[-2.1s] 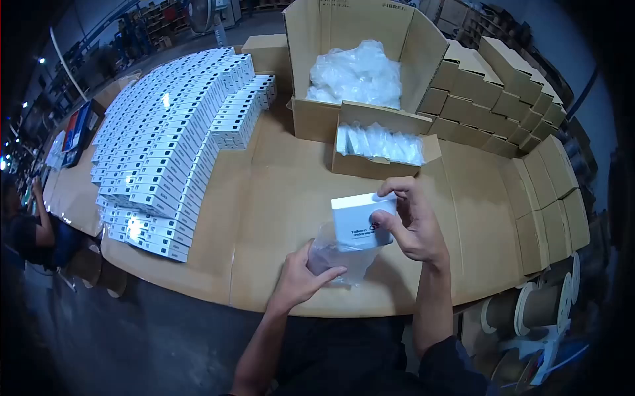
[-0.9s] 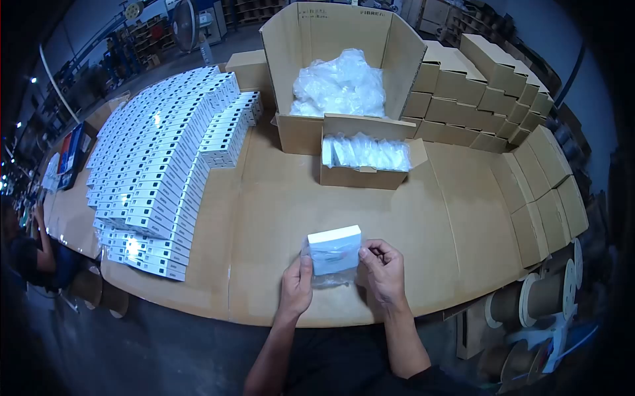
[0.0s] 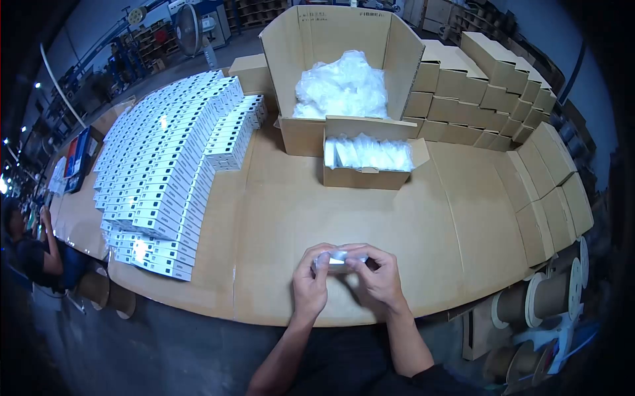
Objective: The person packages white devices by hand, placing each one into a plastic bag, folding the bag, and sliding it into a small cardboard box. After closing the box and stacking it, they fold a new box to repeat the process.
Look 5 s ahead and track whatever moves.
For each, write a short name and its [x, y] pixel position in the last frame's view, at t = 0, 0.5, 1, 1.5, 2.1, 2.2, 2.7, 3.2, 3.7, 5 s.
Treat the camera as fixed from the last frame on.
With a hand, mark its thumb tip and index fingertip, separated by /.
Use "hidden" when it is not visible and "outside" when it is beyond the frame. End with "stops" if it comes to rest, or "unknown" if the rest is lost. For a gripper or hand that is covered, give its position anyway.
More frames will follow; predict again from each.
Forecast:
small white device box: [339, 261] [335, 262] [337, 266] [328, 235] [333, 137] [333, 140] [333, 143] [336, 145] [338, 161] [346, 214]
clear plastic bag: [339, 257] [333, 255] [335, 262] [328, 236] [333, 135] [333, 138] [334, 140] [336, 143] [339, 159] [347, 211]
small brown cardboard box: [369, 161] [369, 161] [369, 161] [369, 161] [369, 161] [369, 161] [369, 161] [369, 161] [365, 168] [367, 215]
left hand: [327, 255]/[331, 247] [313, 247]/[321, 241] [327, 271]/[323, 238] [326, 243]/[328, 230] [302, 171]/[311, 147] [298, 173]/[305, 151] [299, 176]/[302, 151] [315, 177]/[305, 154] [317, 162]/[312, 168] [352, 243]/[318, 180]
right hand: [348, 261]/[343, 256] [342, 274]/[340, 258] [346, 276]/[344, 259] [356, 249]/[346, 242] [342, 158]/[345, 143] [342, 160]/[345, 143] [331, 158]/[337, 148] [339, 170]/[356, 147] [414, 159]/[415, 173] [382, 242]/[401, 204]

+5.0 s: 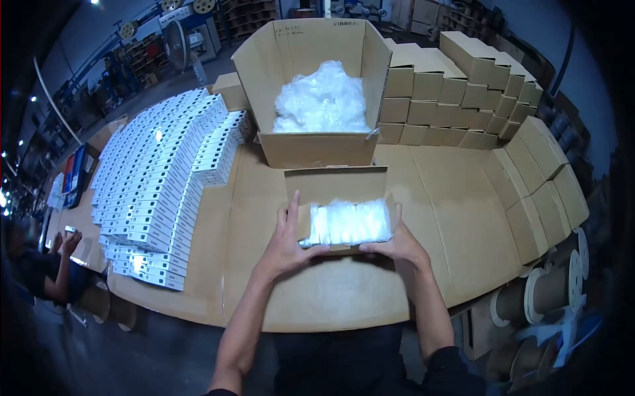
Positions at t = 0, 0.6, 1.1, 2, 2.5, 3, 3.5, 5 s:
left hand: [329, 251]/[293, 192] [340, 240]/[306, 184] [337, 239]/[303, 182] [310, 242]/[303, 229] [335, 260]/[335, 241] [334, 255]/[335, 241] [325, 250]/[330, 237] [325, 243]/[319, 244]
right hand: [360, 249]/[379, 210] [352, 243]/[376, 212] [343, 249]/[372, 213] [347, 256]/[354, 244] [348, 257]/[351, 250] [389, 241]/[391, 236] [352, 254]/[352, 239] [343, 243]/[347, 246]

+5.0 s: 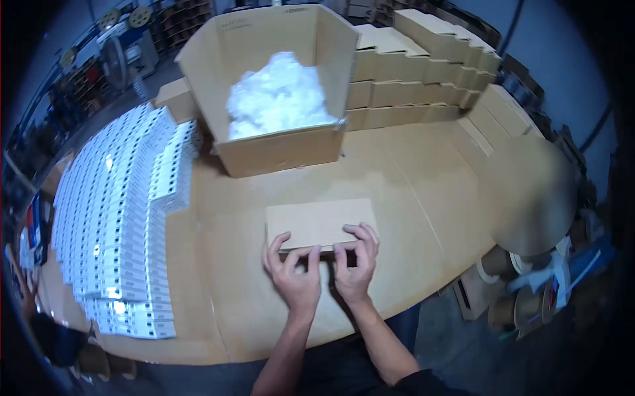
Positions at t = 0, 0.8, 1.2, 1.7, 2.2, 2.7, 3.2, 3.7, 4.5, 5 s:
small brown cardboard box: [320, 226] [327, 225] [493, 192] [547, 163] [544, 157] [535, 146] stops
small brown cardboard box: [426, 33] [426, 33] [426, 33] [426, 33] [426, 33] [426, 33] [425, 21] [462, 53] [308, 221] [306, 182]
left hand: [316, 251]/[311, 254] [292, 249]/[278, 238] [477, 191]/[468, 158] [532, 145]/[541, 133] [526, 137]/[533, 126] [484, 46]/[474, 33] [417, 3]/[421, 17] [472, 92]/[441, 43] [259, 196]/[266, 215] [261, 168]/[247, 171]
right hand: [336, 247]/[341, 249] [369, 243]/[379, 208] [499, 227]/[519, 208] [554, 182]/[565, 178] [549, 179]/[560, 174] [514, 113]/[522, 103] [429, 31]/[450, 17] [478, 135]/[505, 96] [330, 222]/[338, 200] [333, 181]/[346, 156]

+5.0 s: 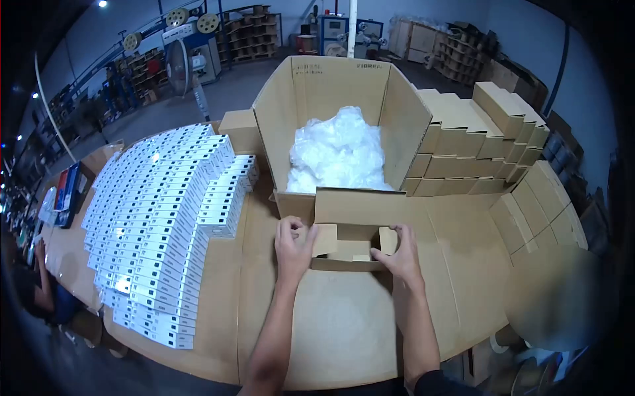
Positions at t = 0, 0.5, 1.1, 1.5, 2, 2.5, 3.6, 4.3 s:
small brown cardboard box: [352, 244] [361, 247] [356, 228] stops
small white device box: hidden hidden hidden hidden hidden [210, 220] [371, 133] [369, 188]
left hand: [315, 227]/[301, 226] [332, 249]/[316, 232] [318, 229]/[310, 222] [318, 231]/[306, 225] [238, 261]/[226, 248] [218, 243]/[212, 224] [316, 154]/[323, 151] [309, 205]/[318, 205]
right hand: [378, 249]/[394, 227] [410, 237]/[412, 229] [409, 218]/[402, 217] [408, 219]/[406, 220] [324, 248]/[320, 231] [244, 234]/[230, 205] [363, 138]/[359, 133] [362, 204]/[359, 207]

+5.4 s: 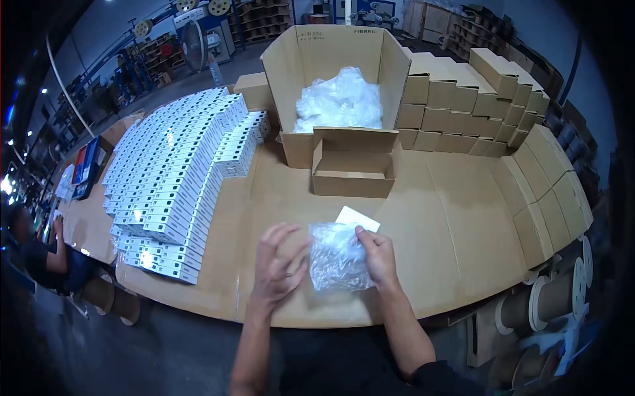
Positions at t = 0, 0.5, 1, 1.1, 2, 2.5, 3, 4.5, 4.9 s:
small white device box: [355, 226] [358, 236] [357, 247] [349, 265] [357, 218] [325, 231] [325, 239] [329, 259] [329, 262]
clear plastic bag: [340, 257] [328, 259] [335, 272] [326, 275] [333, 269] [330, 272] [328, 265] [325, 252] [325, 256]
left hand: [305, 252]/[306, 238] [312, 256]/[314, 260] [332, 257]/[329, 253] [328, 249]/[322, 249] [338, 281]/[323, 259] [337, 281]/[322, 256] [333, 275]/[321, 249] [309, 248]/[319, 246] [305, 248]/[316, 250]
right hand: [358, 226]/[348, 240] [347, 253]/[348, 254] [342, 267]/[347, 265] [344, 277]/[349, 275] [369, 227]/[364, 221] [350, 229]/[331, 224] [346, 229]/[327, 226] [343, 246]/[344, 238] [340, 272]/[334, 255]

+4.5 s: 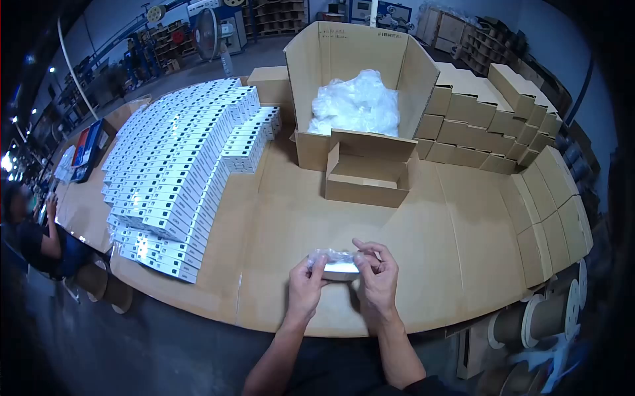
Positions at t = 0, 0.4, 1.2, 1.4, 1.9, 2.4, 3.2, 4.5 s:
small white device box: [339, 268] [340, 272] [340, 265] [359, 233] [401, 164] [401, 174] stops
clear plastic bag: [336, 261] [336, 265] [338, 266] [356, 236] [401, 162] [401, 173] stops
small white device box: hidden hidden hidden hidden hidden hidden [237, 155] [400, 77]
left hand: [320, 257]/[329, 254] [315, 256]/[326, 258] [334, 273]/[337, 262] [340, 250]/[332, 219] [332, 205]/[332, 179] [329, 206]/[332, 180] [238, 169]/[232, 151] [359, 90]/[350, 87]
right hand: [356, 257]/[358, 248] [351, 283]/[346, 266] [365, 276]/[362, 267] [379, 244]/[379, 237] [407, 178]/[410, 171] [406, 182]/[408, 183] [263, 161]/[254, 140] [394, 90]/[387, 80]

